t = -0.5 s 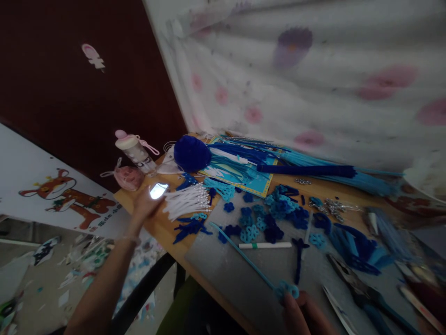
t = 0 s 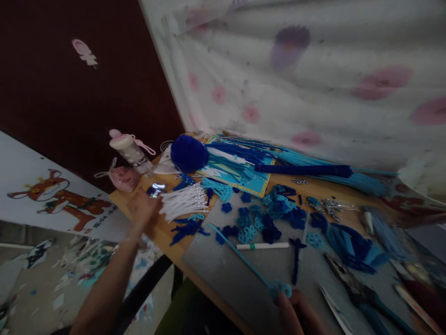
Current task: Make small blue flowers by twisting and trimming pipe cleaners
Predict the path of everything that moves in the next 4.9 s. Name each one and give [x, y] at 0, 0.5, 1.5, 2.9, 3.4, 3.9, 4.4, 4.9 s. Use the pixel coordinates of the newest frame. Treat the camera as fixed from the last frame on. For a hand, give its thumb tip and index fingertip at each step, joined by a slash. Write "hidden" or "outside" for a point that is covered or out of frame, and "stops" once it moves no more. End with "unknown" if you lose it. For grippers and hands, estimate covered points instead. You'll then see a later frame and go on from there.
light blue pipe cleaner flower: hidden [283, 281] [318, 309] outside [328, 321] [336, 323] [339, 325] [323, 292]
left hand: [161, 193]/[146, 193] [159, 191]/[146, 187] [318, 295]/[302, 305] outside outside/[314, 323] outside/[329, 334] outside/[332, 331] [329, 297]/[316, 301]

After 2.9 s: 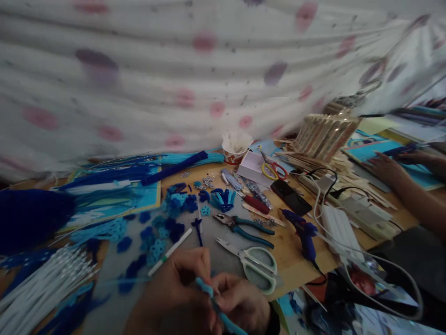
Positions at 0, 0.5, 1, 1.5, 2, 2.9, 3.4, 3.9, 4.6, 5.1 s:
light blue pipe cleaner flower: [206, 288] [208, 261] [210, 258] [211, 257] [202, 246] [196, 258] [197, 247] [197, 247] [197, 256] [199, 251]
left hand: [216, 301]/[207, 296] [216, 259]/[203, 272] [217, 257]/[210, 269] [218, 256]/[208, 266] [206, 245]/[202, 255] [201, 254]/[189, 274] [197, 242]/[193, 256] [195, 245]/[192, 256] [205, 255]/[194, 269] [204, 254]/[197, 264]
right hand: [220, 303]/[208, 311] [206, 285]/[215, 282] [220, 259]/[217, 283] [213, 279]/[211, 287] [206, 255]/[213, 269] [204, 275]/[210, 292] [208, 264]/[209, 272] [199, 273]/[201, 284] [197, 278]/[212, 291] [211, 267]/[198, 294]

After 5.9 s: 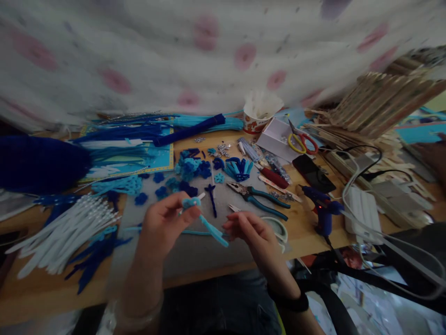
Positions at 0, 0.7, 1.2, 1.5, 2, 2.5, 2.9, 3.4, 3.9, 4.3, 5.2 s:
light blue pipe cleaner flower: [192, 203] [209, 203] [214, 211] [210, 213] [194, 206] [199, 211] [204, 215] [204, 213] [204, 216] [207, 216] [213, 204]
left hand: [200, 203]/[190, 214] [214, 203]/[206, 218] [224, 212]/[211, 223] [217, 214]/[208, 229] [203, 208]/[196, 217] [208, 214]/[202, 223] [211, 217]/[202, 227] [212, 215]/[203, 225] [213, 218]/[203, 228] [216, 220]/[206, 230] [220, 204]/[210, 217]
right hand: [238, 216]/[228, 220] [225, 224]/[218, 230] [226, 227]/[230, 247] [215, 237]/[226, 249] [224, 213]/[210, 243] [220, 227]/[226, 252] [221, 237]/[223, 253] [216, 241]/[224, 255] [227, 238]/[228, 248] [229, 240]/[231, 249] [229, 229]/[226, 233]

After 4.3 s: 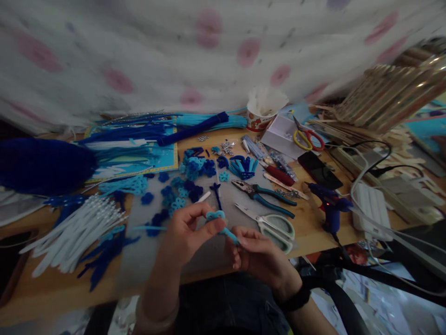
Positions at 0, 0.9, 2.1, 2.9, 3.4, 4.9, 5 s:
light blue pipe cleaner flower: [215, 216] [221, 204] [223, 205] [219, 207] [206, 195] [248, 221] [248, 221]
left hand: [225, 220]/[215, 229] [228, 204]/[218, 217] [233, 207]/[223, 218] [225, 207]/[216, 219] [215, 196]/[207, 206] [235, 225]/[243, 230] [236, 226]/[242, 229]
right hand: [239, 239]/[240, 248] [238, 228]/[235, 232] [252, 217]/[244, 244] [239, 238]/[248, 255] [259, 224]/[258, 235] [246, 224]/[237, 239] [246, 224]/[238, 240]

